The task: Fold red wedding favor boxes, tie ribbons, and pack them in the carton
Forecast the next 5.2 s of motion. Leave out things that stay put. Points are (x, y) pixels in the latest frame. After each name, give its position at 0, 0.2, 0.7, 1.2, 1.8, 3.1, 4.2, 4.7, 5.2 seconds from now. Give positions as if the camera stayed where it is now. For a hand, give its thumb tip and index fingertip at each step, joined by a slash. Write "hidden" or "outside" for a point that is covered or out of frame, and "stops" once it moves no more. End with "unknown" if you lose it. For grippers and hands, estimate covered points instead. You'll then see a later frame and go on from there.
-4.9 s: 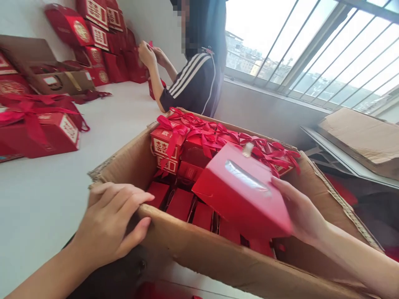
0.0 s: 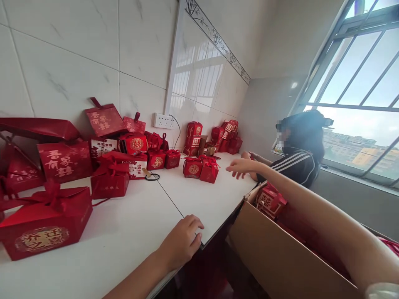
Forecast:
red double-happiness box with ribbon: (209, 171) (209, 171) (216, 176) (126, 222) (121, 220) (120, 208) (154, 192) (208, 217) (213, 227)
left hand: (197, 236)/(204, 233) (166, 228)/(170, 228) (143, 220)/(148, 222) (107, 212)/(107, 201) (97, 198)/(96, 199) (100, 208)/(93, 217) (85, 207)/(90, 209) (124, 215)/(124, 218) (182, 224)/(171, 187)

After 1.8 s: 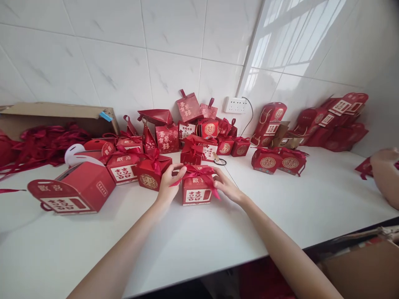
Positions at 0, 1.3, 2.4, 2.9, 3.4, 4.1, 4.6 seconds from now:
red double-happiness box with ribbon: (198, 187) (201, 178) (228, 172) (322, 235) (344, 261) hidden hidden
left hand: (186, 166)/(184, 166) (188, 174)/(184, 179) (180, 170)/(181, 172) (203, 184)/(202, 186) (271, 219)/(257, 174) (358, 234)/(321, 217) unknown
right hand: (210, 179)/(205, 170) (211, 180)/(213, 166) (244, 167)/(230, 168) (327, 216)/(286, 218) (353, 240)/(305, 239) unknown

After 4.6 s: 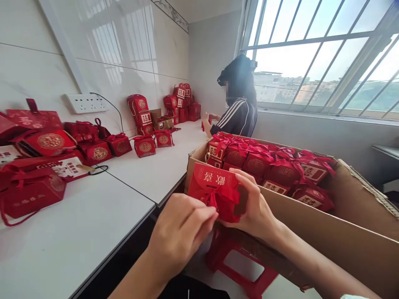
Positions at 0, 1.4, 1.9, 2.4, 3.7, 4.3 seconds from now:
red double-happiness box with ribbon: (215, 193) (378, 161) (315, 179) hidden hidden hidden
red gold-medallion box with ribbon and cord: (145, 146) (145, 146) (145, 146) (145, 146) (83, 229) (94, 199)
right hand: (216, 216)/(235, 174) (365, 170)/(368, 152) (322, 181)/(316, 175) unknown

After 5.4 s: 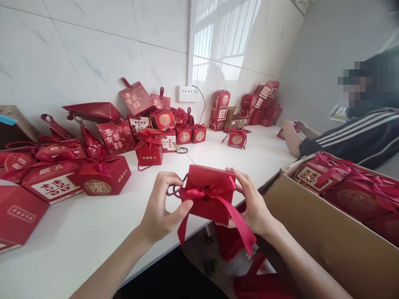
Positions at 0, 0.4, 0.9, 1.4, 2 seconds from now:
red gold-medallion box with ribbon and cord: (209, 195) (228, 205) (272, 229) outside (340, 221)
left hand: (185, 197)/(179, 186) (213, 191)/(214, 194) (288, 202)/(289, 201) (240, 178)/(236, 180) (231, 187)/(228, 190)
right hand: (216, 218)/(232, 168) (240, 234)/(264, 181) (295, 267)/(354, 206) outside (372, 244)/(374, 210)

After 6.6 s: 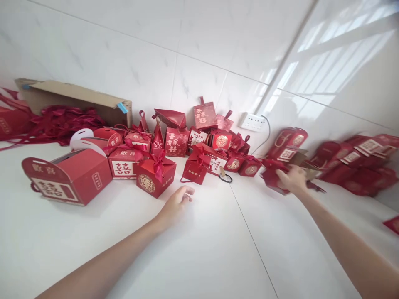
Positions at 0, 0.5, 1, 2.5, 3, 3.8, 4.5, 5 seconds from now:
red gold-medallion box with ribbon and cord: hidden (187, 202) (192, 190) (195, 192) (197, 191) (191, 188) (198, 190) (196, 194)
left hand: (189, 197)/(194, 195) (173, 183)/(174, 180) (188, 199)/(184, 175) (181, 191)/(174, 190) (182, 184)/(176, 188) (176, 182)/(175, 192) (193, 222)/(196, 217) (170, 183)/(171, 190)

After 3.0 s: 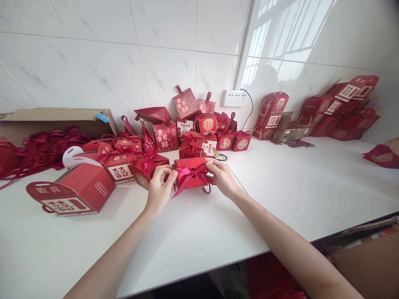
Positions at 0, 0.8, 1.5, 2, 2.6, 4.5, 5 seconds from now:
red gold-medallion box with ribbon and cord: (191, 174) (186, 173) (189, 171) (189, 175) (227, 187) hidden hidden
left hand: (176, 171)/(173, 177) (171, 172)/(173, 180) (190, 196)/(192, 192) (163, 172)/(166, 178) (175, 175)/(173, 183) (213, 199)/(217, 199) (189, 258)/(203, 242)
right hand: (205, 162)/(207, 169) (198, 176)/(201, 157) (189, 194)/(214, 149) (194, 189)/(204, 153) (234, 177)/(213, 184) unknown

